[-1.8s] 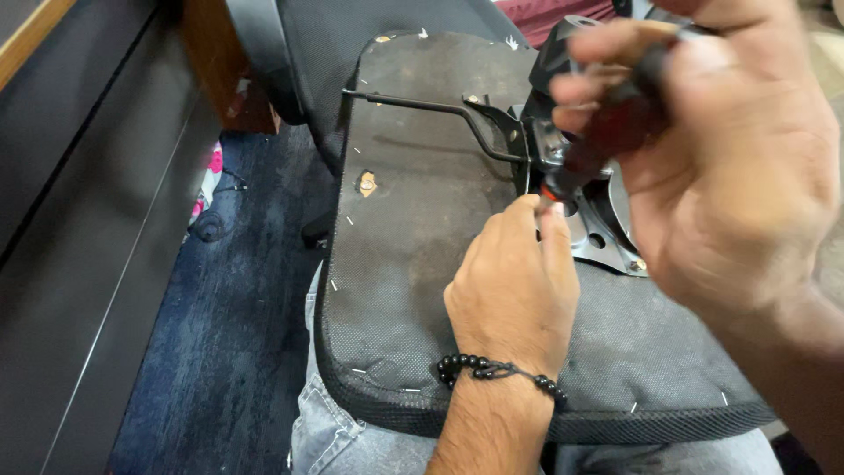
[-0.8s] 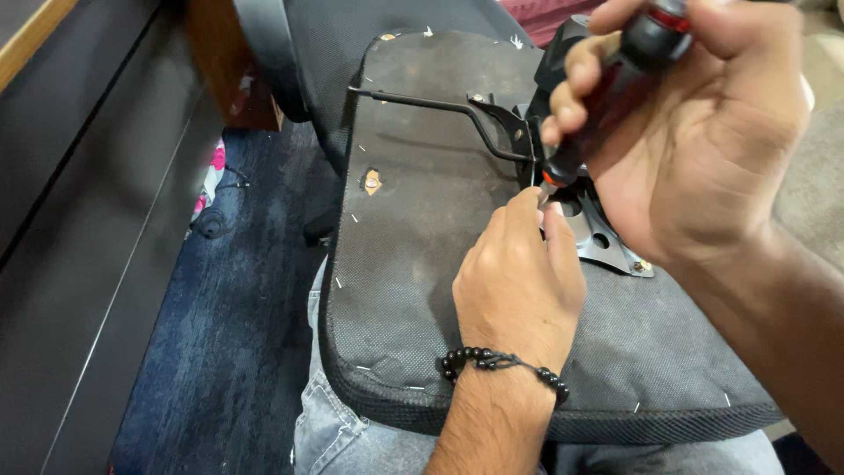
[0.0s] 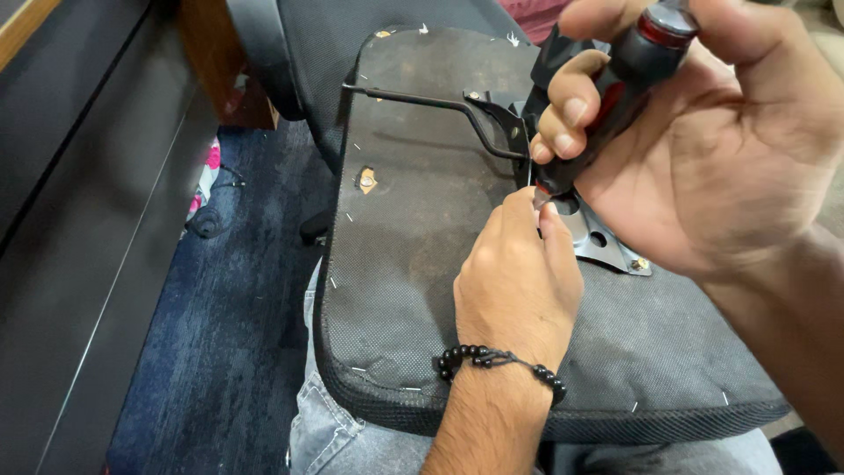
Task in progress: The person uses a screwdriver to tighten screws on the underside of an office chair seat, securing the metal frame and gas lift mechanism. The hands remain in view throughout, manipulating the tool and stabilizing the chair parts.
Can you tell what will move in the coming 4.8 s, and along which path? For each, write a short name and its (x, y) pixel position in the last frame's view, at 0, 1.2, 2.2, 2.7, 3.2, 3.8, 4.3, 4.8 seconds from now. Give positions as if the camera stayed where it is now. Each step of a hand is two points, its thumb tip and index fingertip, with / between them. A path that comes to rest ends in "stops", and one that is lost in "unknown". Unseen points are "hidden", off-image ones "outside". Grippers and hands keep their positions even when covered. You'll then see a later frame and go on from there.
red and black screwdriver: (603, 123) (616, 144) (614, 137) (603, 132) (625, 137) (603, 132) (613, 132) (607, 139)
right hand: (736, 19)/(617, 72) (655, 70)/(674, 61) (694, 63)/(655, 89) (690, 59)/(642, 59) (720, 35)/(657, 78) (731, 15)/(659, 69) (779, 34)/(637, 96) (699, 70)/(613, 112)

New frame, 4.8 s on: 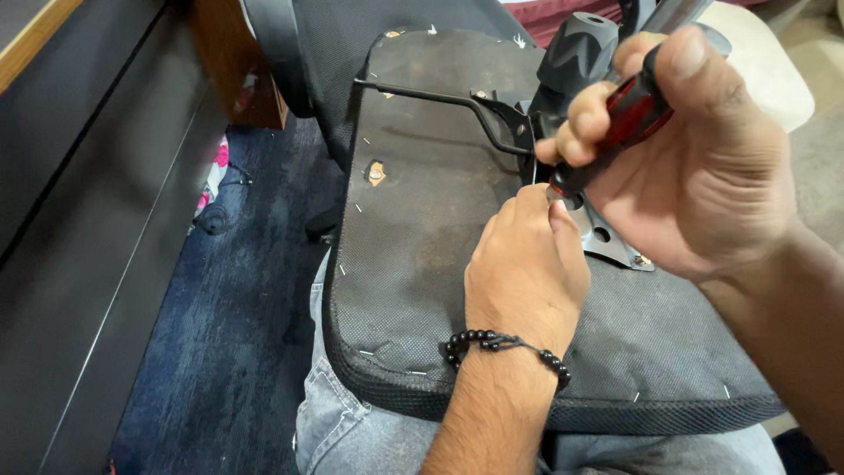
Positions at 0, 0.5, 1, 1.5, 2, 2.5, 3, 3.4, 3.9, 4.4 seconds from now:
red and black screwdriver: (616, 129) (597, 129) (605, 117) (616, 123) (612, 134) (622, 145) (624, 138) (610, 135) stops
right hand: (706, 62)/(622, 104) (732, 61)/(607, 101) (761, 8)/(632, 82) (760, 15)/(610, 81) (692, 63)/(628, 95) (776, 54)/(624, 110) (786, 61)/(613, 120) (752, 80)/(585, 140) (744, 95)/(586, 162) (752, 81)/(584, 155)

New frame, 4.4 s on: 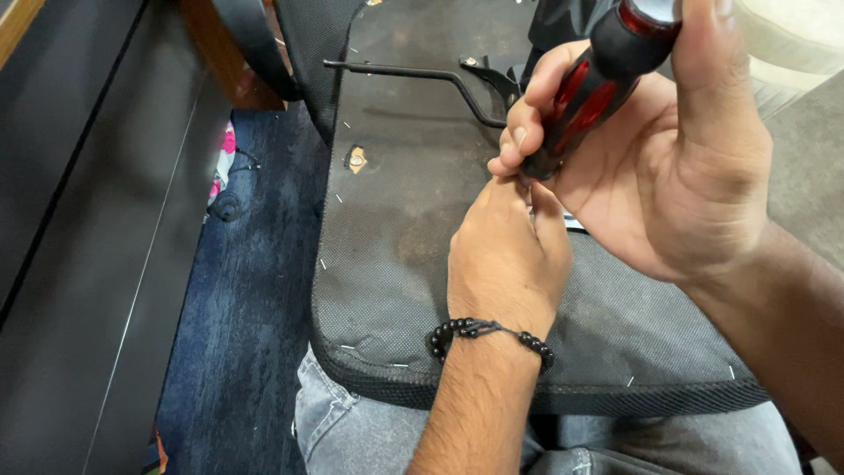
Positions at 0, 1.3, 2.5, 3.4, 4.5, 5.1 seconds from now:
red and black screwdriver: (584, 106) (595, 95) (565, 91) (567, 83) (606, 137) (596, 87)
left hand: (545, 186)/(536, 183) (556, 180)/(536, 154) (532, 174)/(525, 166) (534, 178)/(521, 172) (544, 187)/(534, 183) (539, 171)/(531, 161)
right hand: (741, 23)/(559, 126) outside/(640, 53) (596, 36)/outside (617, 34)/outside (705, 4)/(657, 45) outside/(652, 60)

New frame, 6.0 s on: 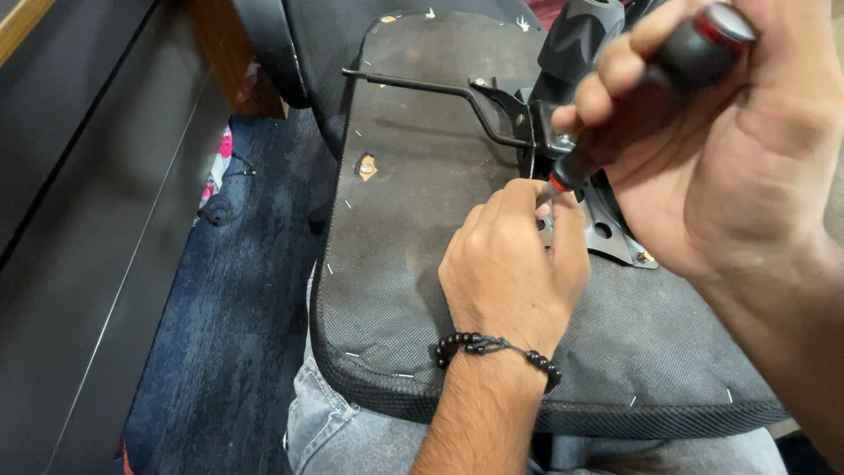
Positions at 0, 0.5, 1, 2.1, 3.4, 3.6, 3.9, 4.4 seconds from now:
red and black screwdriver: (625, 121) (628, 131) (642, 153) (617, 104) (607, 133) (602, 134) (621, 99) (621, 125)
left hand: (565, 199)/(552, 204) (565, 204)/(549, 211) (585, 203)/(568, 179) (573, 195)/(559, 194) (562, 208)/(554, 191) (563, 211)/(550, 191) (551, 197)/(544, 181) (560, 191)/(549, 192)
right hand: (779, 30)/(678, 113) (802, 33)/(690, 137) (820, 28)/(713, 149) (788, 15)/(702, 115) (660, 49)/(593, 118) (649, 52)/(594, 119) (605, 55)/(570, 132) (791, 9)/(704, 22)

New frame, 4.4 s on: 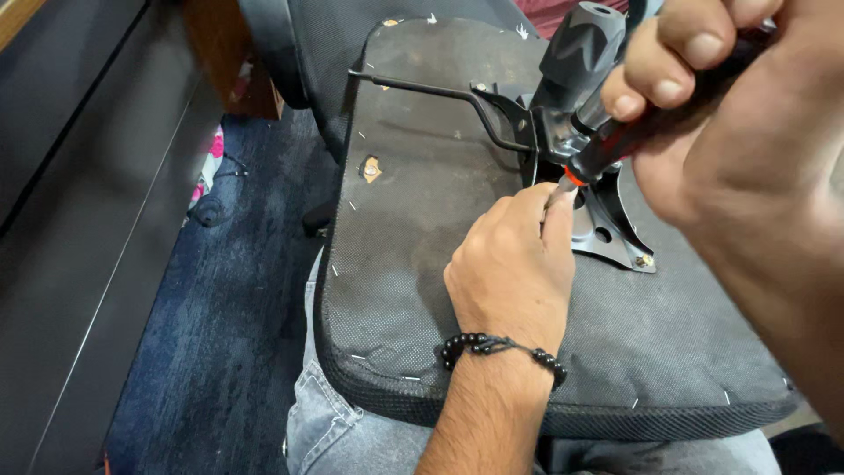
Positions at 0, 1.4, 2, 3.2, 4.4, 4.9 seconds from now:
red and black screwdriver: (630, 129) (601, 98) (595, 100) (626, 125) (591, 115) (611, 121)
left hand: (565, 194)/(553, 195) (564, 188)/(547, 182) (552, 187)/(540, 184) (561, 197)/(552, 186) (555, 197)/(545, 187) (561, 197)/(549, 199)
right hand: (800, 20)/(713, 31) (681, 19)/(649, 19) (669, 29)/(628, 40) (648, 25)/(634, 59) (624, 55)/(587, 69) (683, 47)/(607, 102)

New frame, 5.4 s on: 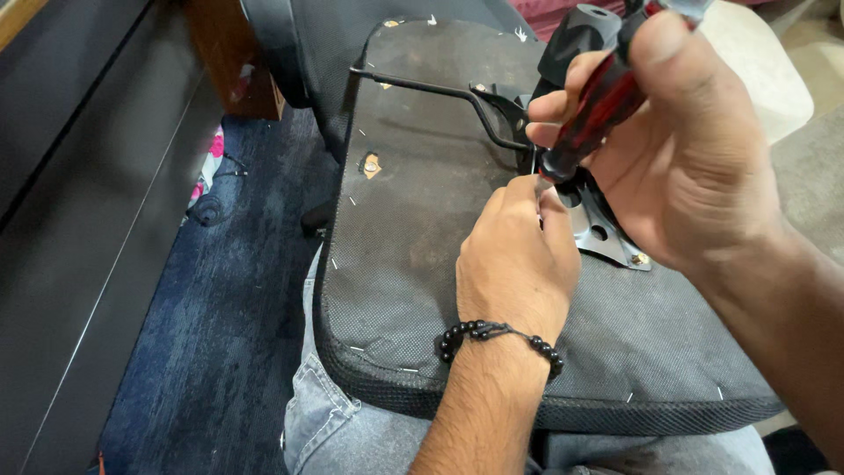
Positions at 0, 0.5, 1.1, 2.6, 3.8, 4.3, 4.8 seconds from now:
red and black screwdriver: (591, 116) (615, 121) (599, 120) (598, 117) (600, 124) (605, 131) (613, 129)
left hand: (553, 194)/(545, 189) (556, 197)/(548, 187) (553, 198)/(539, 203) stops
right hand: (688, 51)/(601, 80) (777, 36)/(583, 100) (740, 12)/(556, 96) (691, 74)/(609, 53) (667, 85)/(612, 66) (680, 84)/(617, 73) (686, 88)/(617, 82)

